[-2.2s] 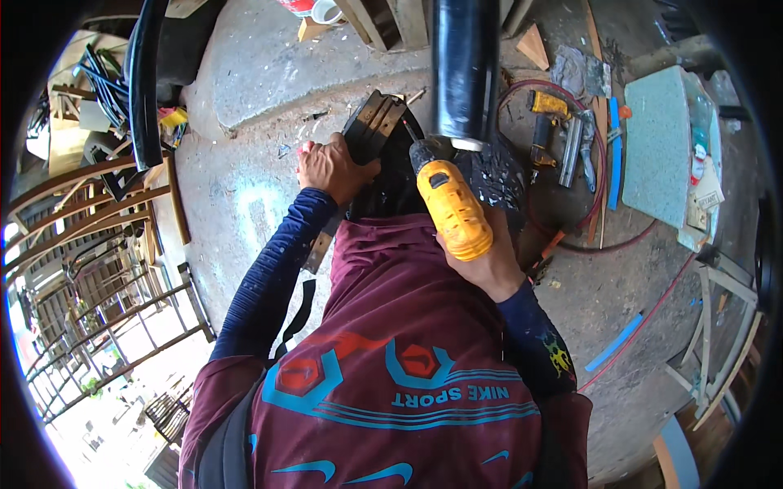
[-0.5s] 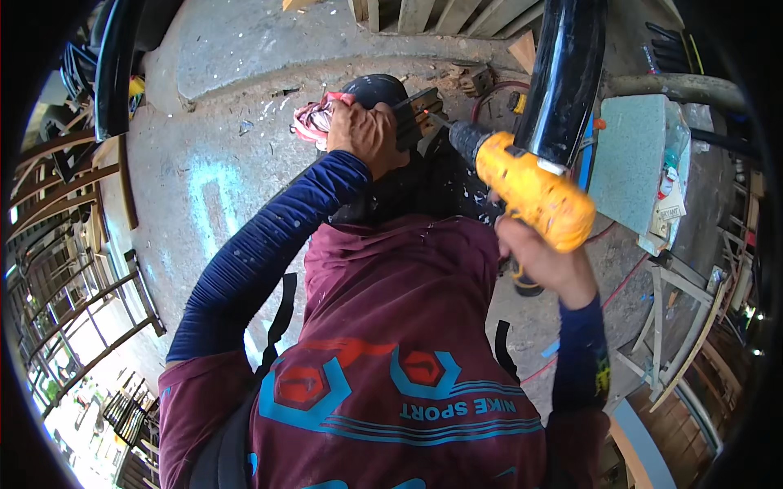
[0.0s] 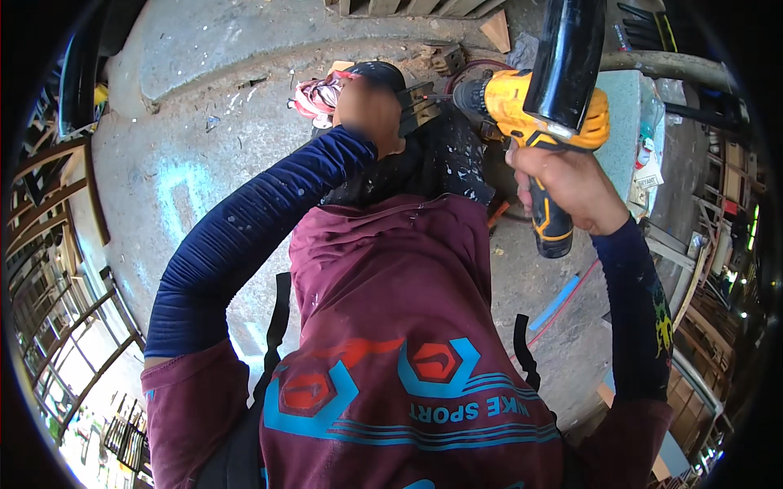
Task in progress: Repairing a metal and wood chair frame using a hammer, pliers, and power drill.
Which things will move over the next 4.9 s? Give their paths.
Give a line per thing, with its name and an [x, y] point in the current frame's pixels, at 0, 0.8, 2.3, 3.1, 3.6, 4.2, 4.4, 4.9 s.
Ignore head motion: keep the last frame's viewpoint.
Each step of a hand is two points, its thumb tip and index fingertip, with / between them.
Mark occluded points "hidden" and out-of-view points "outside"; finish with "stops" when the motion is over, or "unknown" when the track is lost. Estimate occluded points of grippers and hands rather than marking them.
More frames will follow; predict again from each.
yellow cordless drill: [529, 112] [534, 80] [543, 218] [521, 247] stops
bundle of dark wooden slats: [409, 110] [404, 105] [376, 111] [455, 126] [454, 144] [453, 145] [454, 143] [492, 123]
orange and black pliers: hidden hidden [489, 259] [489, 259] [489, 265] [546, 197] [571, 211] [607, 203]
red and white rag: [318, 97] [317, 93] [290, 79] [422, 78] [407, 100] [402, 98] [403, 97] [444, 65]
left hand: [397, 143]/[372, 106] [394, 140]/[368, 106] [369, 132]/[339, 92] [442, 148]/[428, 108] [439, 165]/[428, 126] [440, 168]/[426, 130] [443, 167]/[432, 127] [470, 145]/[473, 110]
right hand: [511, 159]/[515, 165] [523, 125]/[528, 132] [522, 231]/[532, 205] [482, 234]/[489, 236] [470, 250]/[470, 244] [492, 197]/[491, 174] [511, 213]/[505, 181] [511, 194]/[486, 159]

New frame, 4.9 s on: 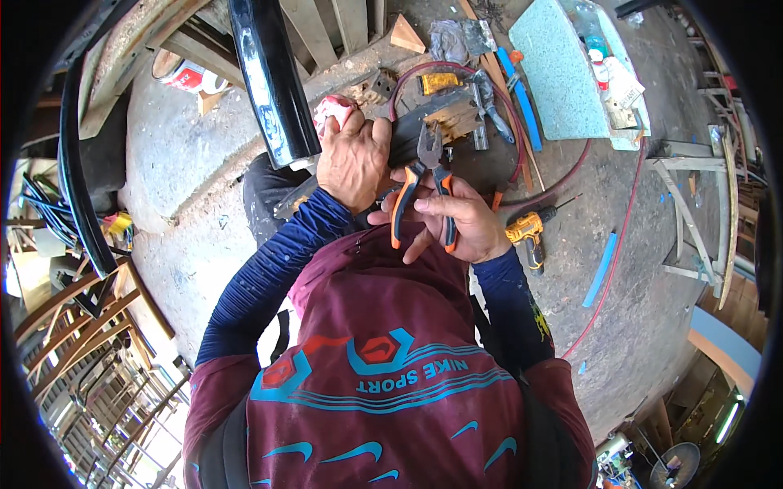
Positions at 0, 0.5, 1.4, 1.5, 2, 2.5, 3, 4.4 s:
bundle of dark wooden slats: [404, 134] [394, 138] [394, 132] [394, 131] [398, 130] [303, 136] [371, 104] [360, 135]
orange and black pliers: [427, 171] [415, 181] [413, 179] [412, 177] [415, 163] [502, 192] [443, 229] [477, 211]
left hand: [397, 164]/[377, 135] [401, 162]/[375, 136] [400, 161]/[370, 136] [397, 164]/[370, 133] [382, 154]/[373, 124] [351, 90]/[332, 88] [360, 43]/[341, 66] [341, 104]/[342, 106]
right hand: [426, 196]/[396, 174] [419, 204]/[397, 185] [434, 196]/[377, 191] [430, 199]/[372, 190] [426, 177]/[386, 188] [505, 209]/[502, 178] [458, 254]/[428, 216] [471, 228]/[464, 204]

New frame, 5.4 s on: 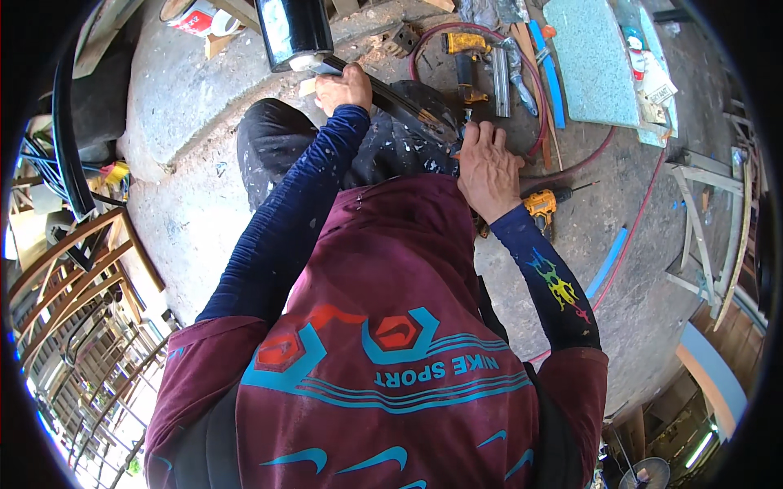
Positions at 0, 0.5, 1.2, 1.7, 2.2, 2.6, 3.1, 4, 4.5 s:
bundle of dark wooden slats: [385, 98] [400, 100] [391, 94] [398, 81] [396, 82] [405, 89] stops
orange and black pliers: [460, 138] [455, 151] [505, 141] [460, 126] [450, 127] [457, 148] [512, 159] [495, 134] [473, 139]
left hand: [350, 68]/[342, 79] [365, 57]/[349, 61] [352, 57]/[350, 65] [368, 40]/[365, 52] [368, 44]/[356, 46] [376, 38]/[348, 39] [382, 34]/[369, 48] stops
right hand: [471, 151]/[476, 136] [471, 163]/[474, 151] [496, 170]/[481, 143] [482, 142]/[467, 104] [472, 131]/[461, 105] [476, 167]/[476, 146] [502, 193]/[495, 171] [501, 162]/[503, 121] [488, 144]/[498, 123]

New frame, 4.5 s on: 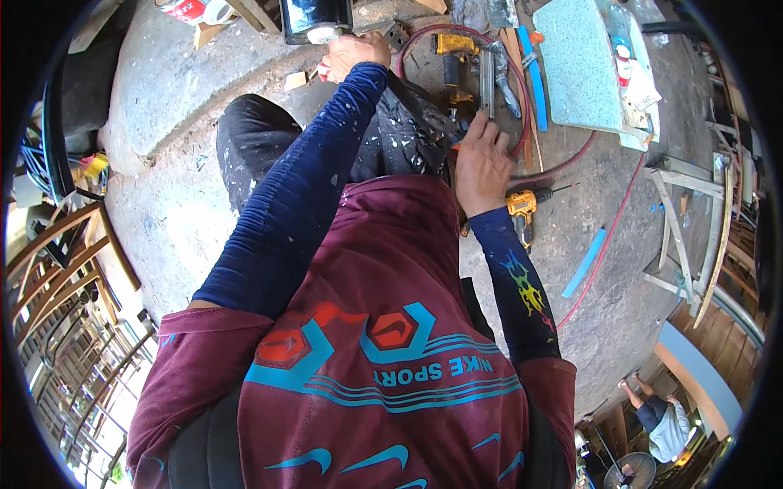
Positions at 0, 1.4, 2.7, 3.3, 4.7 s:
bundle of dark wooden slats: [394, 83] [358, 58] [412, 54] [377, 58] [396, 63]
orange and black pliers: [458, 137] [501, 143] [459, 159] [500, 150] [461, 138]
left hand: [372, 31]/[354, 44] [353, 41]/[340, 45] [412, 29]/[376, 25] [387, 38]/[358, 35] [423, 56]/[383, 21]
right hand: [473, 142]/[484, 121] [478, 164]/[471, 125] [446, 162]/[448, 178] [481, 156]/[470, 136] [483, 137]/[486, 135]

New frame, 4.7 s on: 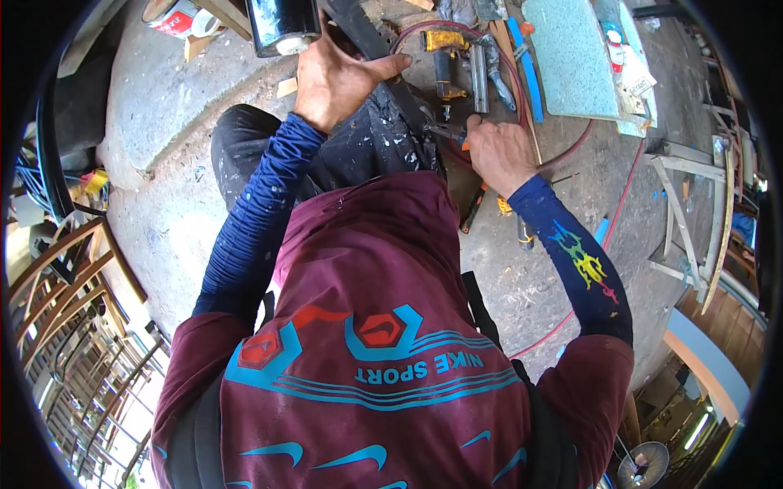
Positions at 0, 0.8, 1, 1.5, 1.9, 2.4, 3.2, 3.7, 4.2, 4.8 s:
bundle of dark wooden slats: [382, 64] [391, 91] [352, 91] [357, 71] [372, 56] [373, 59] [379, 92] [355, 83] [345, 88] [359, 87]
orange and black pliers: [455, 134] [480, 168] [532, 127] [495, 110] [458, 123] [453, 132] [473, 135] [508, 138] [505, 141] [499, 188]
left hand: [408, 55]/[365, 22] [397, 78]/[366, 74] [330, 69]/[327, 82] [363, 63]/[340, 53] [408, 79]/[336, 22] [407, 77]/[355, 27] [359, 68]/[351, 81] [349, 100]/[344, 74] [346, 112]/[344, 84] [335, 91]/[326, 85]
right hand: [477, 133]/[480, 130] [475, 169]/[460, 173] [538, 148]/[490, 130] [477, 126]/[468, 98] [481, 131]/[479, 111] [475, 129]/[475, 120] [463, 137]/[445, 139] [494, 141]/[490, 114] [493, 135]/[491, 145] [488, 188]/[496, 187]

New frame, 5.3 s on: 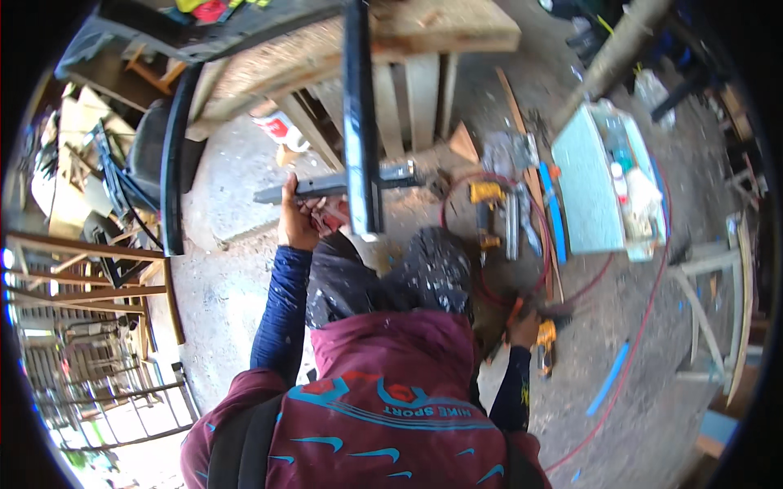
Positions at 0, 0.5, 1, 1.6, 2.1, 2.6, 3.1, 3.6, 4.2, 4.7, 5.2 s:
bundle of dark wooden slats: [333, 186] [317, 216] [336, 230] [327, 235] [318, 233] [319, 205] [327, 219] [332, 241] [346, 194] [302, 232] [247, 298]
orange and black pliers: [517, 335] [511, 345] [506, 355] [516, 364] stops
red and white rag: [328, 216] [311, 238] [321, 242] [322, 252] [328, 253] [329, 225] [325, 238] [343, 204] [362, 229] [294, 250] [262, 288]
left hand: [289, 181]/[313, 188] [275, 207]/[295, 211] [283, 204]/[298, 205] [278, 205]/[307, 210] [268, 221]/[289, 226] [284, 197]/[300, 202] [286, 197]/[310, 206] [271, 223]/[298, 194] [307, 191]/[335, 204] [248, 206]/[271, 205] [205, 279]/[232, 274]
right hand: [515, 309]/[528, 307] [506, 329]/[518, 314] [506, 364]/[508, 360] [567, 261]/[578, 233] [643, 173]/[656, 130] outside [653, 104]/[648, 74] [614, 242]/[610, 226] [485, 348]/[493, 353] [503, 276]/[508, 269] [427, 195]/[441, 187]

